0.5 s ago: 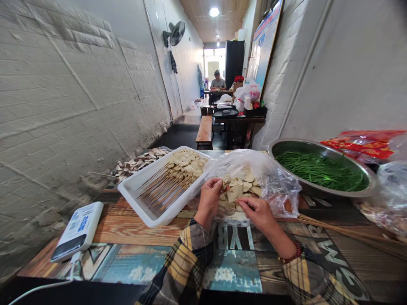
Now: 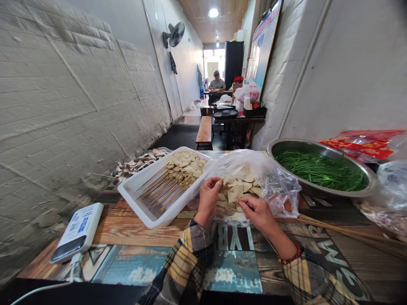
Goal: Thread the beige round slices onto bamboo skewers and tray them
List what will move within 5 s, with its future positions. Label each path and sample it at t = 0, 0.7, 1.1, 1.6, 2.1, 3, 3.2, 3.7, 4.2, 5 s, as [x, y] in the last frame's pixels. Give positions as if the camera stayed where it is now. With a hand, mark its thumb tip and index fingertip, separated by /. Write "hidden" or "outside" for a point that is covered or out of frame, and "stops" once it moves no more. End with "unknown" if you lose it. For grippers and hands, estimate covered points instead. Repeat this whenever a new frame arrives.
beige round slice: [226, 186] [225, 186] [225, 187] [227, 188] [230, 189] [235, 191] stops

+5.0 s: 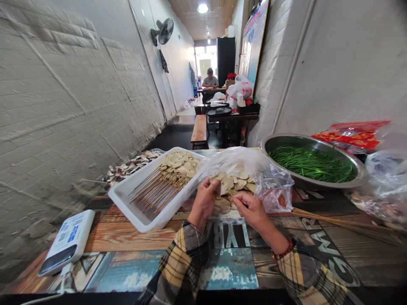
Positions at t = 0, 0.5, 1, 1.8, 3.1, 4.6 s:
bamboo skewer: [245, 212] [240, 214] [241, 214] [240, 205] [258, 196] [257, 195]
beige round slice: [228, 191] [224, 191] [225, 191] [231, 193] [249, 182] [247, 180]
beige round slice: [224, 184] [221, 185] [222, 186] [228, 188] [246, 177] [244, 174]
left hand: [221, 180]/[217, 185] [217, 178]/[218, 180] [219, 178]/[220, 181] [229, 182]/[228, 185] [224, 194]/[223, 189] [226, 183]/[228, 184]
right hand: [234, 199]/[232, 205] [231, 203]/[229, 208] [232, 202]/[230, 208] [235, 199]/[234, 206] [250, 186]/[248, 191] [250, 186]/[247, 191]

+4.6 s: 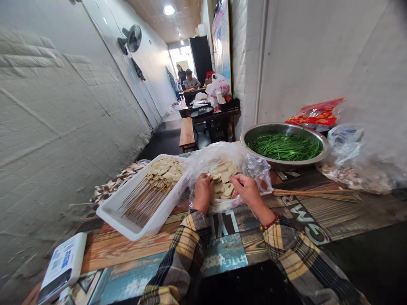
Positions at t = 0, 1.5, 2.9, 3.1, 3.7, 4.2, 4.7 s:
bamboo skewer: [239, 186] [233, 229] stops
beige round slice: [228, 175] [224, 213] stops
beige round slice: [225, 169] [220, 205] stops
beige round slice: [213, 177] [201, 185] [207, 184] [208, 183] [209, 185] stops
left hand: [212, 181]/[215, 181] [204, 186]/[205, 185] [208, 186]/[208, 183] [209, 187]/[209, 183] [212, 189]/[211, 187] [207, 188]/[208, 187] [206, 189]/[206, 190]
right hand: [231, 179]/[230, 184] [228, 219]/[227, 225] [226, 220]/[225, 225] [226, 219]/[225, 225] [228, 219]/[226, 223] [228, 221]/[226, 224] [229, 223]/[227, 221]

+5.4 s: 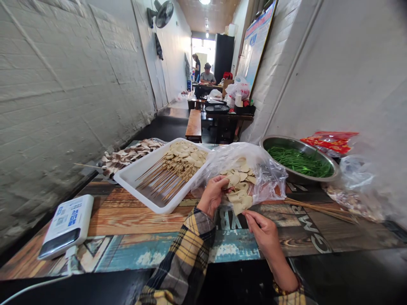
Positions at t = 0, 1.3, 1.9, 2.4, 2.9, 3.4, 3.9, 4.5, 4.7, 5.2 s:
beige round slice: [242, 204] [243, 204] [244, 202] [237, 199] [236, 200] [236, 200] [239, 198] stops
beige round slice: [233, 178] [237, 180] [237, 183] [234, 186] [234, 187] [235, 187] [237, 185] [235, 184] [236, 185] [238, 185]
left hand: [232, 180]/[229, 181] [235, 180]/[233, 181] [236, 177]/[237, 177] [236, 179]/[234, 179] [234, 181]/[229, 182] [234, 183]/[230, 182] [237, 179]/[235, 180] [235, 177]/[235, 179] [236, 178]/[236, 180] [239, 180]/[238, 184]

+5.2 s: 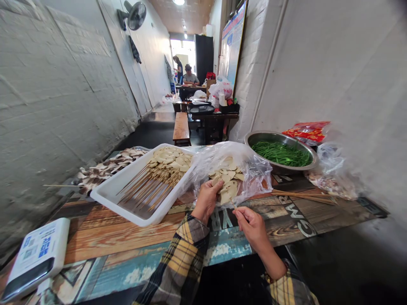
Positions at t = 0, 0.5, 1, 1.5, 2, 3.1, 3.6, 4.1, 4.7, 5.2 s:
bamboo skewer: [238, 217] [240, 216] [240, 214] [251, 211] [249, 211] [245, 216] [243, 220] [241, 222] stops
beige round slice: [228, 197] [231, 198] [233, 199] [249, 194] [246, 193] [239, 199] [235, 203] [232, 205] stops
beige round slice: [227, 191] [229, 192] [231, 193] [247, 186] [245, 186] [236, 191] [232, 196] stops
beige round slice: [225, 186] [227, 186] [229, 186] [245, 180] [243, 180] [233, 184] [228, 188] stops
left hand: [225, 181]/[225, 185] [230, 184]/[227, 189] [230, 183]/[228, 191] [215, 180]/[216, 181] [220, 186]/[221, 185] [218, 177]/[215, 175] [217, 176]/[212, 176] [215, 175]/[212, 174] [217, 177]/[215, 174] [219, 178]/[217, 175]
right hand: [236, 211]/[232, 216] [237, 210]/[233, 215] [237, 209]/[232, 211] [251, 205]/[246, 205] [249, 205]/[244, 206] [244, 209]/[240, 211] [240, 213]/[235, 216] [237, 214]/[232, 217] stops

